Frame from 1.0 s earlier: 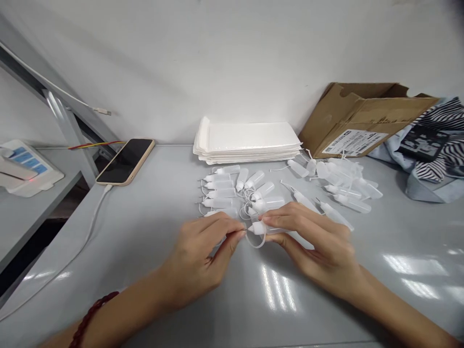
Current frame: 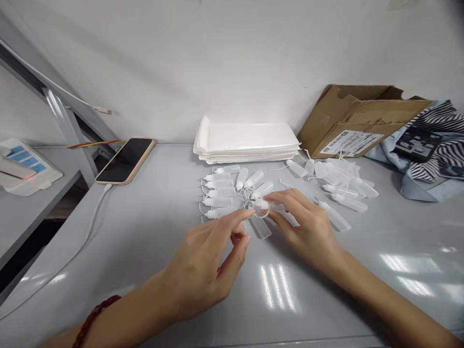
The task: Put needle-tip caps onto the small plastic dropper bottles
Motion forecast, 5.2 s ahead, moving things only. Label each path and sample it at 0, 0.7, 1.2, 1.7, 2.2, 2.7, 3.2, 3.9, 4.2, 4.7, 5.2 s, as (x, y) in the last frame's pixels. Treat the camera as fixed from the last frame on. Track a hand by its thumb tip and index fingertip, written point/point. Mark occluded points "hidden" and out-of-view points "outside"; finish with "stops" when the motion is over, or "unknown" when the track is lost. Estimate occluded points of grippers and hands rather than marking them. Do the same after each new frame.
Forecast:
small translucent dropper bottle with tethered cap: (274, 207) (265, 213) stops
small translucent dropper bottle with tethered cap: (304, 200) (304, 200) (303, 201) (281, 213) (274, 221) (279, 220) (276, 229) (276, 232) (273, 234) stops
left hand: (241, 239)/(253, 215) (241, 240)/(255, 219) (242, 241)/(254, 220) (235, 227)/(241, 200) (238, 223)/(245, 209) (238, 223)/(242, 216) (240, 229)/(247, 228) (243, 230)/(250, 229) (244, 233)/(251, 234) stops
right hand: (273, 209)/(264, 201) (298, 190)/(291, 183) (296, 200)/(298, 195) (274, 216)/(271, 206) (272, 225)/(260, 212) (282, 218)/(266, 211) (273, 229)/(263, 222) (270, 232)/(261, 227) (268, 236)/(260, 233) (273, 236)/(261, 232) (274, 235)/(263, 234)

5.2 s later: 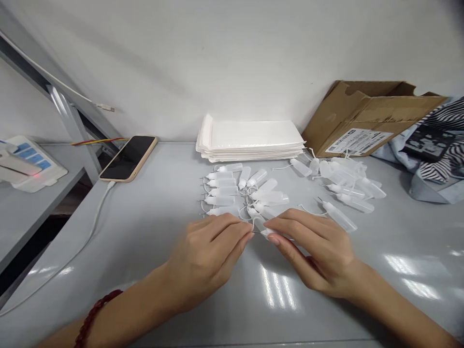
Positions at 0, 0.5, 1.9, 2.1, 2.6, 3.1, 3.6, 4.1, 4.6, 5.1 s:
small translucent dropper bottle with tethered cap: (279, 238) (280, 240) (281, 242) (280, 246) (280, 246) (283, 244) (281, 250) (279, 250) (287, 252) (287, 245)
left hand: (246, 233)/(254, 234) (245, 234)/(253, 236) (247, 239)/(258, 238) (248, 243)/(259, 245) (246, 240)/(259, 243) (248, 237)/(260, 241) (243, 249)/(259, 257) (243, 252)/(261, 259) (253, 254)/(260, 262) (252, 250)/(261, 252)
right hand: (277, 235)/(266, 234) (274, 235)/(264, 235) (275, 239)/(265, 240) (275, 241)/(262, 243) (276, 236)/(265, 245) (280, 232)/(269, 242) (276, 241)/(268, 252) (272, 241)/(265, 252) (273, 245)/(268, 253) (277, 243)/(273, 246)

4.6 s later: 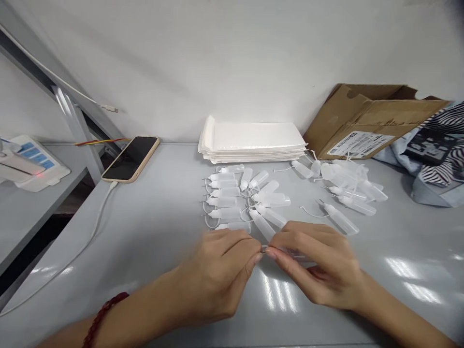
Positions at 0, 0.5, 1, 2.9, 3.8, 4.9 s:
small translucent dropper bottle with tethered cap: (289, 254) (289, 247) (278, 227) (257, 196) stops
small translucent dropper bottle with tethered cap: (341, 219) (341, 219) (341, 219) (335, 221) (289, 241) (285, 255)
left hand: (255, 256)/(262, 264) (254, 252)/(263, 254) (244, 231)/(252, 233) (244, 228)/(251, 221) (255, 243)/(262, 225) (253, 235)/(260, 242)
right hand: (275, 248)/(270, 255) (280, 245)/(276, 248) (280, 234)/(270, 219) (324, 221)/(333, 224) (277, 244)/(272, 240) (270, 256)/(271, 262)

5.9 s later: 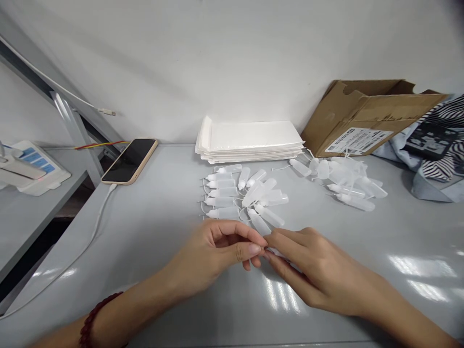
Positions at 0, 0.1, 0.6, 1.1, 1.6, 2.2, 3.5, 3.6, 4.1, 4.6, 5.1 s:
left hand: (262, 246)/(268, 250) (261, 244)/(266, 246) (261, 244)/(264, 248) (261, 244)/(262, 252) (258, 252)/(263, 261) (260, 242)/(261, 240) (258, 242)/(256, 246) (258, 242)/(256, 246) (257, 243)/(257, 249) (249, 249)/(258, 262) (250, 245)/(258, 250)
right hand: (270, 254)/(267, 265) (271, 254)/(268, 265) (270, 253)/(264, 262) (272, 254)/(270, 266) (270, 257)/(270, 269) (271, 251)/(266, 256) (273, 252)/(267, 257) (274, 251)/(266, 257) (274, 251)/(269, 260) (272, 254)/(275, 268) (271, 247)/(270, 259)

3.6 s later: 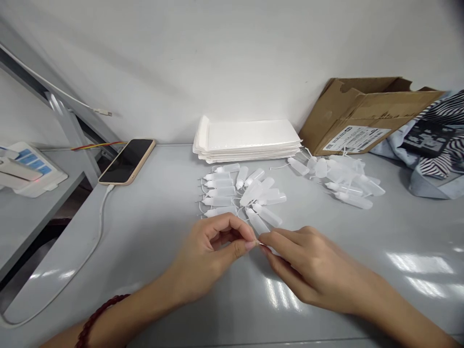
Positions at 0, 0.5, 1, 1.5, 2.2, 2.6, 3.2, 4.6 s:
left hand: (255, 241)/(253, 246) (254, 243)/(254, 248) (246, 249)/(256, 261) (247, 245)/(255, 249) (248, 243)/(252, 255) (248, 246)/(259, 255) (251, 246)/(257, 252) (250, 249)/(255, 256)
right hand: (271, 250)/(264, 256) (272, 250)/(267, 259) (270, 253)/(273, 267) (269, 246)/(268, 258) (269, 250)/(269, 261) (268, 251)/(272, 263) (267, 252)/(269, 263) (268, 250)/(262, 255)

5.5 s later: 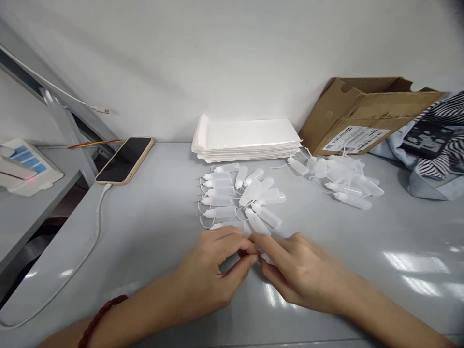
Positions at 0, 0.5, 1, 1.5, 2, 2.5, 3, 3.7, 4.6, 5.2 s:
small translucent dropper bottle with tethered cap: (276, 259) (262, 215) (247, 209) stops
small translucent dropper bottle with tethered cap: (297, 166) (297, 166) (300, 163) (296, 184) (281, 207) (278, 214) (275, 220) (276, 225) (270, 234) (274, 222)
left hand: (251, 253)/(258, 264) (231, 224)/(235, 230) (215, 206)/(222, 197) (242, 221)/(245, 213) (245, 229)/(248, 244) (234, 227)/(249, 237) (238, 229)/(253, 230) (238, 231)/(250, 232) (228, 240)/(244, 241) (233, 232)/(242, 231)
right hand: (263, 256)/(258, 258) (289, 207)/(288, 196) (300, 169)/(292, 166) (301, 193)/(296, 184) (289, 215)/(282, 206) (286, 220)/(283, 210) (285, 228)/(279, 219) (285, 232)/(277, 221) (279, 235)/(266, 230) (283, 225)/(272, 215)

